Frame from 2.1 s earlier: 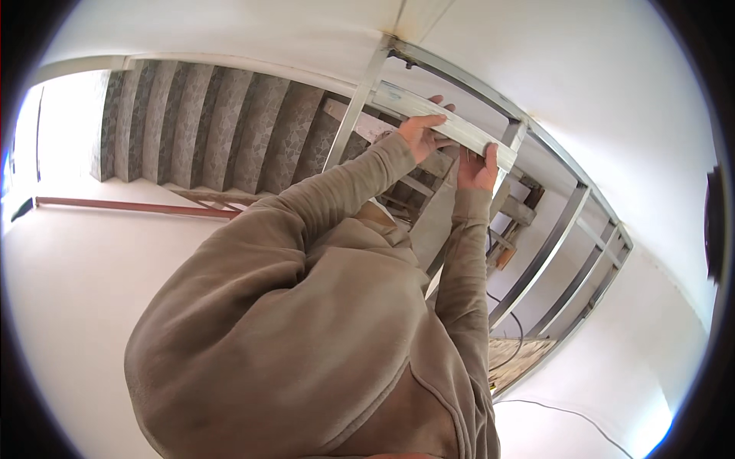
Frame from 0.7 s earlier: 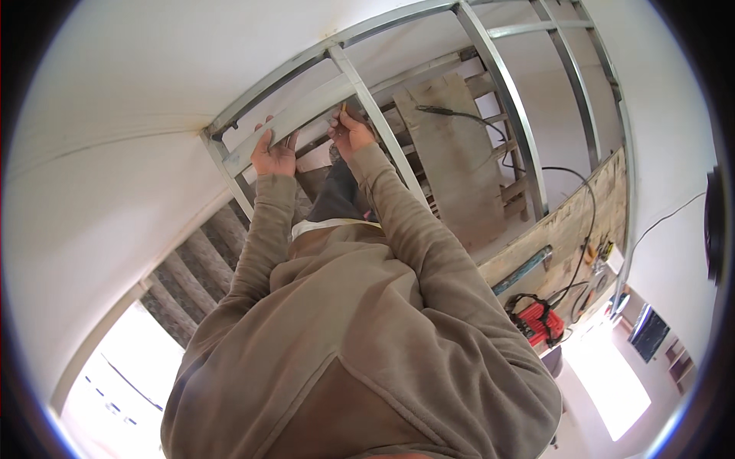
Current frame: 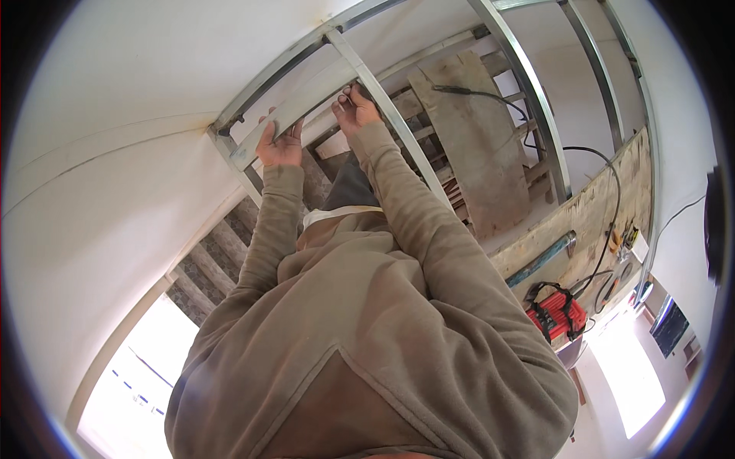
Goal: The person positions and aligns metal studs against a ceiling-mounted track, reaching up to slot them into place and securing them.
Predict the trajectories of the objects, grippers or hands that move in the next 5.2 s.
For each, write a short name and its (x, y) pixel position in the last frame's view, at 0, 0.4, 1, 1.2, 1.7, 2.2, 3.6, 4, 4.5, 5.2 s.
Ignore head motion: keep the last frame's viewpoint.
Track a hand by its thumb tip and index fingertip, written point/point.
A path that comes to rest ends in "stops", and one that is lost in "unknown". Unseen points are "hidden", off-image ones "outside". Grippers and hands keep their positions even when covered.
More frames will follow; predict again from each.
short galvanized metal stud: (293, 110) (293, 111) (295, 112) (296, 113) (295, 115) (297, 107) (293, 107) (292, 104) (290, 106) (521, 199)
yellow and blue pencil: (348, 95) (348, 94) (361, 119) hidden hidden hidden (347, 93) (344, 92) (369, 143) (444, 190)
left hand: (270, 124)/(263, 117) (271, 124)/(263, 117) (273, 120)/(268, 111) (272, 116)/(274, 106) (262, 120)/(275, 114) (272, 115)/(276, 115) (262, 121)/(270, 115) (260, 119)/(270, 113) (258, 122)/(268, 117) (442, 222)/(442, 221)
right hand: (354, 84)/(351, 85) (350, 82)/(350, 82) (366, 115)/(360, 114) (339, 105)/(335, 98) (320, 88)/(329, 87) (325, 79)/(333, 88) (348, 80)/(346, 78) (348, 76)/(346, 75) (378, 142)/(371, 135) (560, 201)/(548, 185)

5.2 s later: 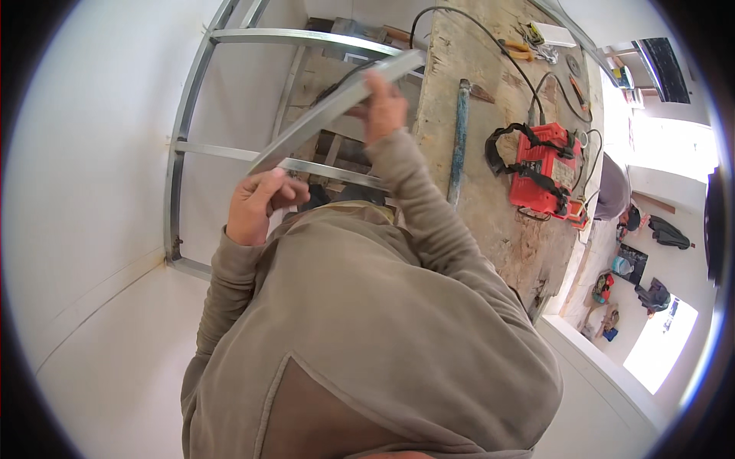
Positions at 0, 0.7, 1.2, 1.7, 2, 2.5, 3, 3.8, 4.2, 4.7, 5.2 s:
short galvanized metal stud: (331, 108) (322, 134) (365, 143) (368, 146) (372, 151) (373, 150) (372, 147) hidden hidden hidden hidden
yellow and blue pencil: (321, 164) (395, 145) (444, 141) (441, 97) (438, 124) (440, 140) (436, 135) hidden hidden hidden hidden
left hand: (279, 181)/(290, 182) (308, 166)/(307, 139) (342, 165)/(346, 144) (344, 168)/(349, 143) (346, 170)/(349, 148) (346, 168)/(350, 148) (345, 168)/(352, 146) (343, 151)/(347, 130) (331, 139)/(333, 121) (333, 139)/(336, 123) (336, 139)/(342, 121)
right hand: (370, 73)/(364, 77) (385, 142)/(382, 141) (439, 139)/(437, 134) (432, 100)/(427, 98) (426, 127)/(423, 122) (433, 142)/(430, 138) (428, 135)/(425, 135) (442, 132)/(437, 128) (430, 128)/(424, 125) stops

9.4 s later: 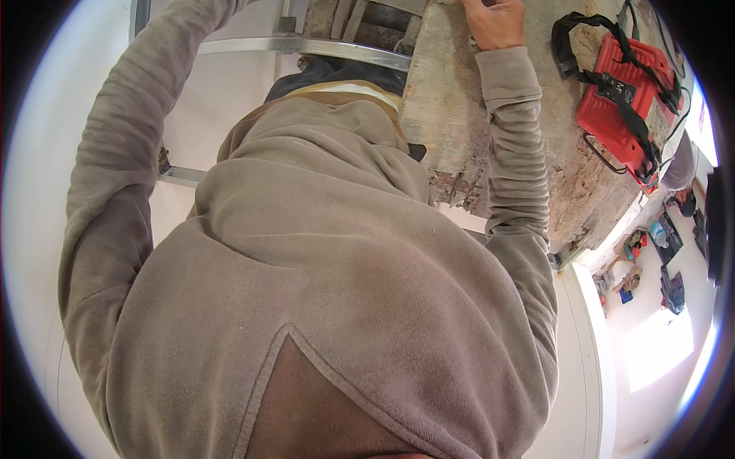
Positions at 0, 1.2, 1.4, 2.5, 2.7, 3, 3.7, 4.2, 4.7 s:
short galvanized metal stud: hidden hidden hidden hidden hidden hidden outside (253, 23) (262, 17)
yellow and blue pencil: hidden hidden hidden hidden hidden hidden outside (544, 32) (535, 32)
left hand: outside outside outside outside outside outside (312, 5)/outside (244, 17)/outside (246, 13)/outside
right hand: outside outside outside outside outside outside outside (508, 41)/(540, 36) (534, 32)/(545, 28)

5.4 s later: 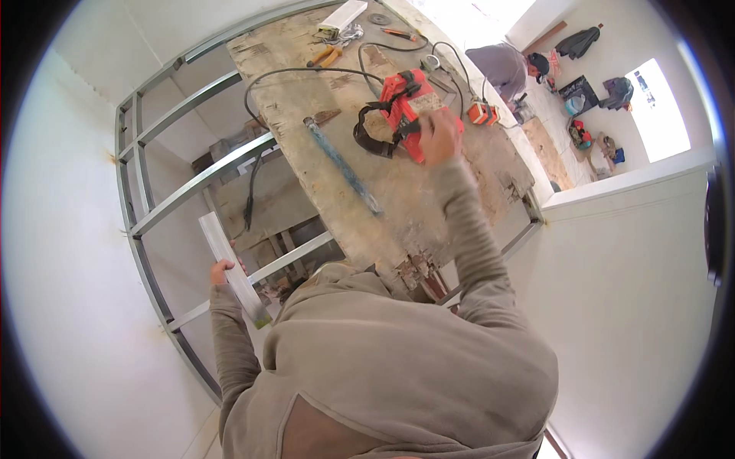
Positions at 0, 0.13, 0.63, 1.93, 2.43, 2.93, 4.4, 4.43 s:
short galvanized metal stud: (233, 272) (233, 271) (233, 216) (383, 175) stops
yellow and blue pencil: (417, 111) (431, 101) (429, 108) hidden hidden hidden hidden hidden
left hand: (229, 266)/(232, 242) (230, 265)/(232, 242) (243, 229)/(241, 195) (230, 277)/(230, 282) (231, 285)/(229, 288) (230, 286)/(228, 289) (253, 271)/(254, 269) (252, 272)/(253, 270)
right hand: (421, 124)/(423, 119) (435, 103)/(434, 96) (282, 250)/(275, 200) (292, 256)/(280, 241) (303, 275)/(296, 264) (299, 278)/(293, 266) (291, 262)/(291, 245) (292, 264)/(292, 248)

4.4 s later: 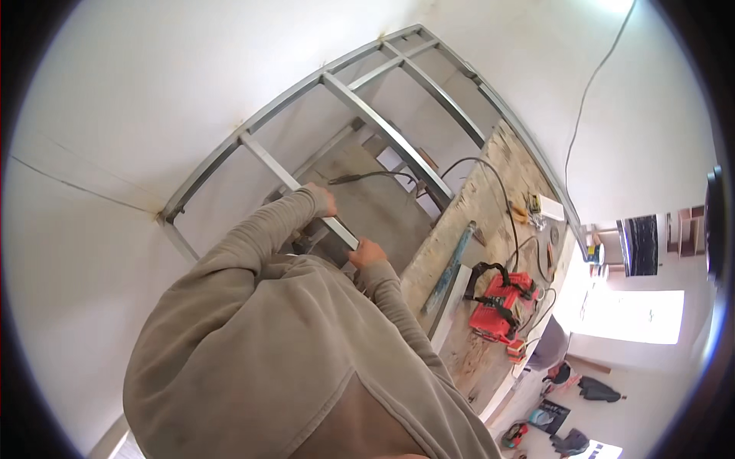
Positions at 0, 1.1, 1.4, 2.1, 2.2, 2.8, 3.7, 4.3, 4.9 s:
left hand: (329, 213)/(328, 212) (416, 318)/(438, 313) (134, 319)/(138, 330) (150, 329)/(132, 311) (203, 293)/(202, 276) (220, 252)/(223, 253) (229, 259)/(222, 254) (238, 251)/(226, 250) (238, 250)/(229, 245)
right hand: (348, 251)/(360, 245) (376, 254)/(375, 253) (375, 254)/(372, 251) (374, 256)/(373, 252) (375, 256)/(374, 252) (374, 255)/(373, 252) (370, 256)/(371, 255) (382, 247)/(382, 246) (382, 251)/(380, 249)

